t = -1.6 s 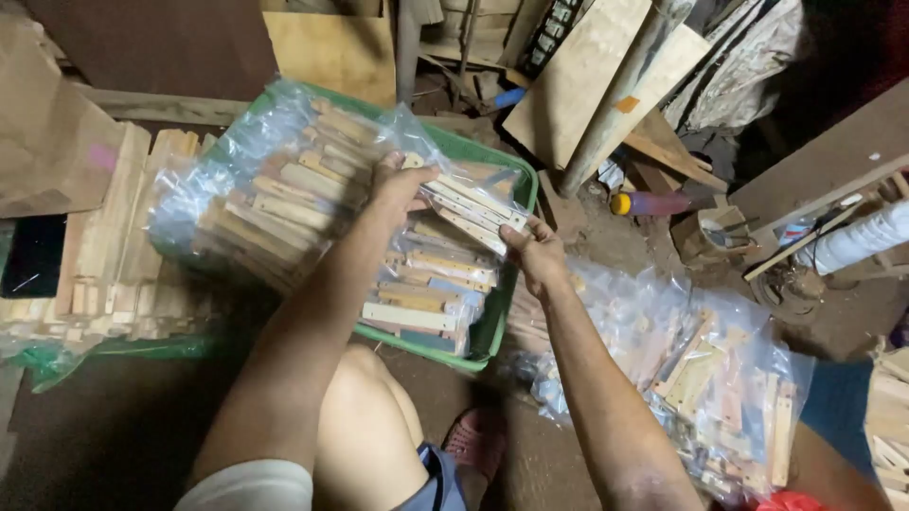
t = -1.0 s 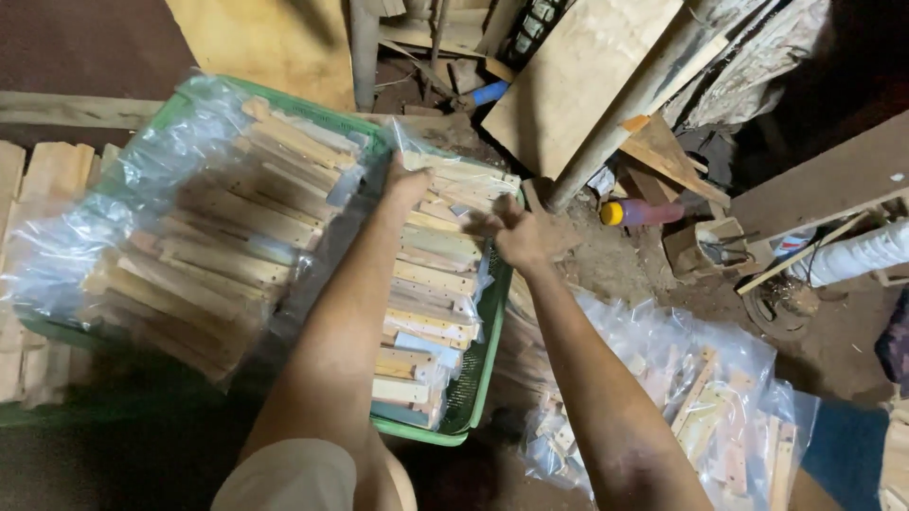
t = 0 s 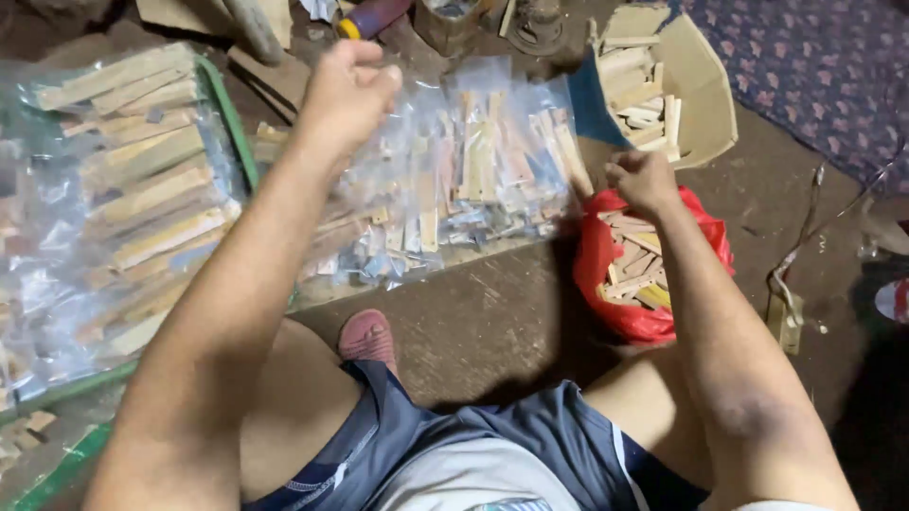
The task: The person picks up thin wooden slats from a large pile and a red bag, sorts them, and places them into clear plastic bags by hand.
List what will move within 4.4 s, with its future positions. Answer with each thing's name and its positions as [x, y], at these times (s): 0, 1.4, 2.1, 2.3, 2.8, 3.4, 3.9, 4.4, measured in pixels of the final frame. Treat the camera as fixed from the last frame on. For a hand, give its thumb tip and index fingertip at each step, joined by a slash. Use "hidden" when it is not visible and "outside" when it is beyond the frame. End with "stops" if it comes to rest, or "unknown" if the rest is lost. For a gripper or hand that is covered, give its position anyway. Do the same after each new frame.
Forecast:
clear plastic bag of wooden slats: hidden [457, 192] [576, 243] [560, 257] [564, 265] [573, 253] [572, 258] [566, 250]
left hand: [391, 78]/[381, 56] [447, 165]/[448, 168] [571, 238]/[554, 245] [551, 254]/[531, 254] [549, 253]/[538, 250] [566, 233]/[553, 242] [556, 245]/[548, 249] [556, 230]/[545, 232]
right hand: [613, 171]/[613, 167] [478, 179]/[475, 126] [593, 253]/[595, 248] [572, 257]/[572, 249] [587, 251]/[588, 240] [644, 107]/[645, 116] [632, 68]/[633, 76] [683, 51]/[688, 58]

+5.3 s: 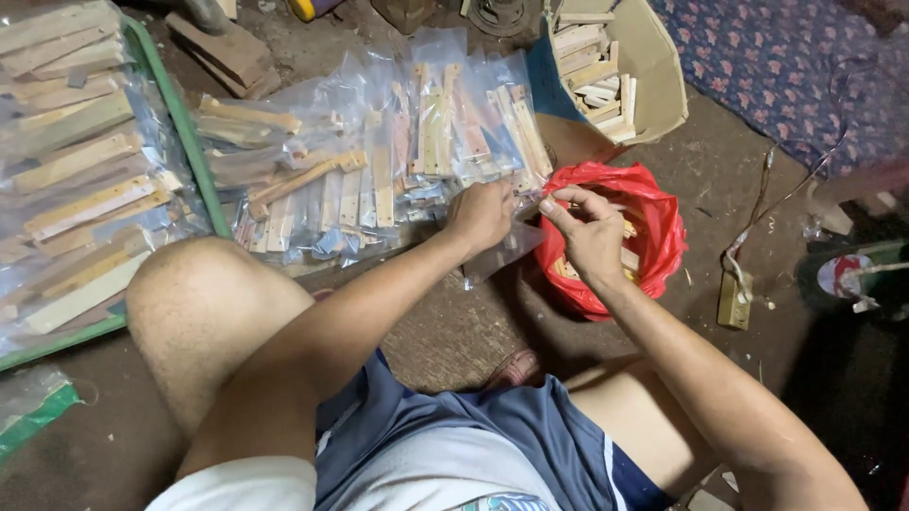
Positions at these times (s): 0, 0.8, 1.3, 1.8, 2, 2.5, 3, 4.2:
clear plastic bag of wooden slats: [506, 241] [508, 239] [515, 237] [529, 217] [561, 194] [533, 63] [527, 58] [575, 37]
thin wooden slat: hidden hidden hidden hidden hidden [597, 85] outside [517, 116]
left hand: [513, 205]/[506, 211] [513, 201]/[506, 209] [521, 210]/[511, 219] [531, 203]/[526, 213] [558, 148]/[556, 158] [551, 12]/[552, 19] [523, 1]/[516, 16] [481, 55]/[503, 36]
right hand: [540, 208]/[558, 194] [561, 198]/[573, 187] [558, 191]/[567, 203] [578, 115]/[588, 103] [567, 95]/[579, 105] [561, 120]/[578, 126] outside outside

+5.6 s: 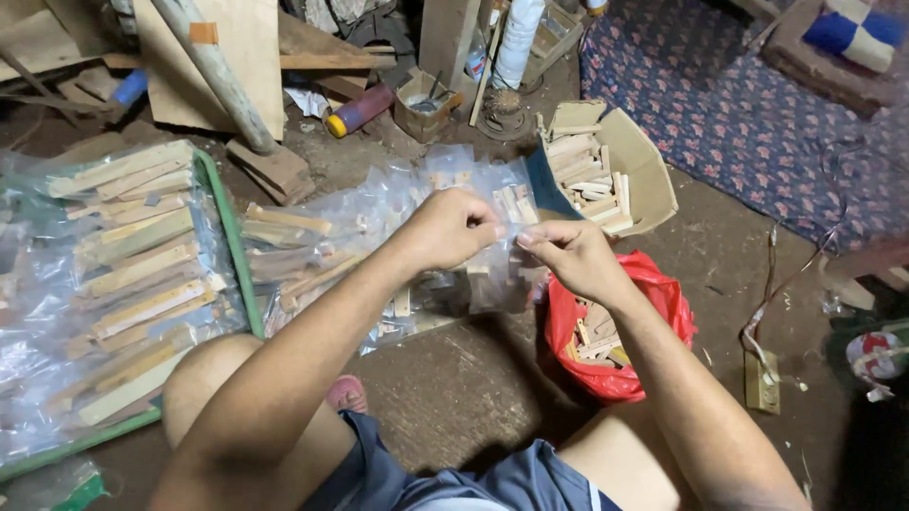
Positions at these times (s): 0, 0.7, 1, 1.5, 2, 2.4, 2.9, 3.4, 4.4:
clear plastic bag of wooden slats: [500, 263] [516, 325] [522, 323] [525, 314] [546, 189] [560, 159] [553, 195] [533, 226] [565, 331]
left hand: [493, 239]/[495, 240] [503, 316]/[501, 327] [507, 312]/[505, 322] [510, 294]/[507, 292] [539, 150]/[550, 145] [573, 72]/[579, 76] [570, 18]/[573, 38] [529, 69]/[535, 67] [552, 314]/[553, 315]
right hand: [523, 245]/[513, 243] [531, 354]/[540, 345] [524, 350]/[532, 331] [551, 344]/[552, 331] [636, 156]/[638, 167] [534, 268]/[546, 193] [551, 275]/[547, 259] [534, 299]/[536, 276] [589, 314]/[597, 322]

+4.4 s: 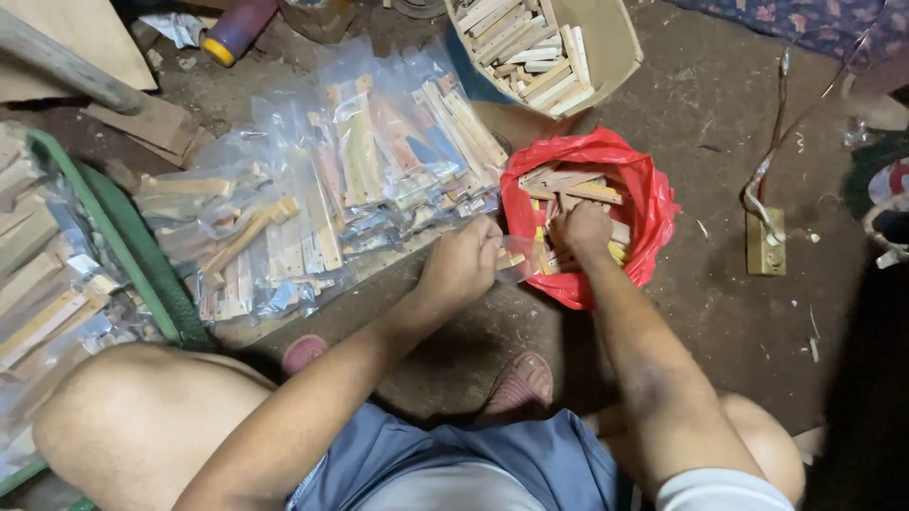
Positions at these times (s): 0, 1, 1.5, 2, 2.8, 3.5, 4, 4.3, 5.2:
clear plastic bag of wooden slats: [514, 258] [498, 260] [495, 254] [489, 264] [478, 260] [482, 160] [433, 126] [390, 93] [446, 20]
thin wooden slat with holes: hidden [565, 191] [557, 205] [547, 226] hidden hidden hidden hidden hidden
left hand: [496, 242]/[500, 242] [492, 236]/[495, 235] [491, 231]/[493, 226] [494, 226]/[496, 226] [483, 218]/[490, 206] [495, 229]/[506, 196] [407, 161]/[472, 150] [470, 210]/[442, 149] [431, 163]/[430, 108]
right hand: [564, 217]/[576, 224] [583, 203]/[588, 206] [570, 260]/[581, 257] [562, 235]/[567, 225] [523, 234]/[524, 243] outside outside outside [464, 129]/[476, 104]

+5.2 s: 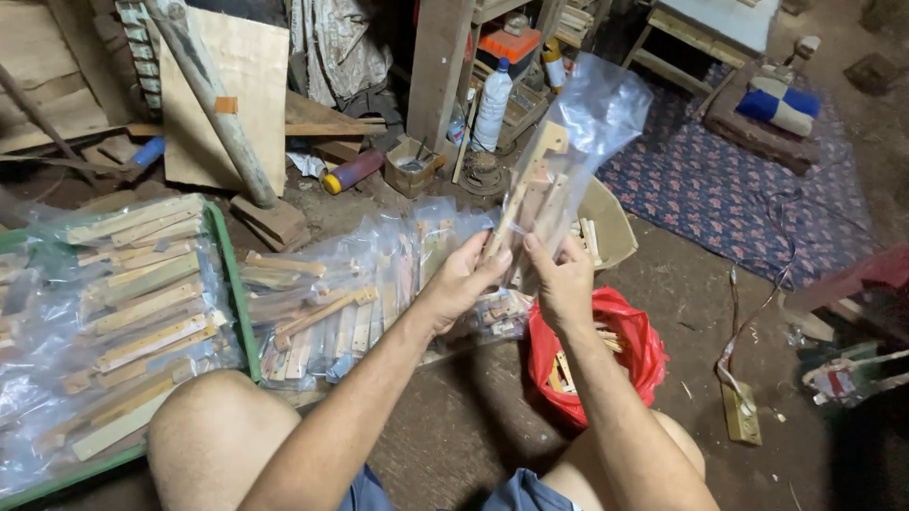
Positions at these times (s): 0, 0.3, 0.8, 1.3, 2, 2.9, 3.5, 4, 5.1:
clear plastic bag of wooden slats: [551, 177] [477, 210] [499, 200] [409, 226] [40, 328] outside outside outside hidden
clear plastic bag with wooden pieces: hidden hidden hidden hidden hidden hidden hidden [369, 259] [474, 347]
left hand: [512, 253]/[507, 228] [482, 236]/[476, 213] [484, 249]/[468, 210] [446, 237]/[418, 206] outside outside [328, 240]/[313, 219] [343, 207]/[331, 196] [456, 304]/[459, 308]
right hand: [529, 242]/[537, 231] [532, 237]/[517, 221] [458, 283]/[499, 257] [426, 294]/[436, 266] [209, 322]/[207, 321] outside/[9, 334] [435, 276]/[435, 272] [378, 270]/[385, 266] [480, 316]/[489, 319]

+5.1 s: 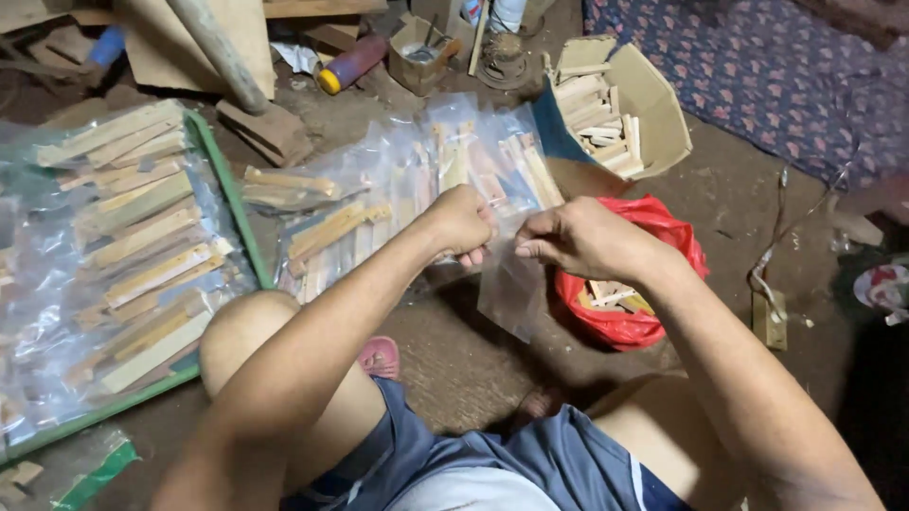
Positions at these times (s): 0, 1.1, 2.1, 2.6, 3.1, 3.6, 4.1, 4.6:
clear plastic bag with wooden pieces: [508, 281] [522, 280] [548, 275] [551, 272] [549, 270] [545, 266] [553, 267] [556, 266]
thin yellowish wooden slat: hidden hidden hidden [572, 286] [642, 225] [559, 265] hidden hidden
thin yellowish wooden slat: hidden hidden hidden hidden [594, 279] [586, 284] [581, 288] [633, 234]
left hand: [484, 230]/[486, 233] [506, 251]/[499, 246] [535, 259]/[529, 258] [532, 257]/[525, 260] [534, 254]/[532, 260] [541, 258]/[534, 260] [536, 256]/[532, 259] [529, 255]/[538, 257]
right hand: [520, 251]/[530, 253] [554, 268]/[548, 273] [606, 230]/[611, 242] [568, 305]/[583, 302] [671, 240]/[669, 244] [563, 271]/[565, 263] [586, 306]/[600, 307] [681, 237]/[683, 238]

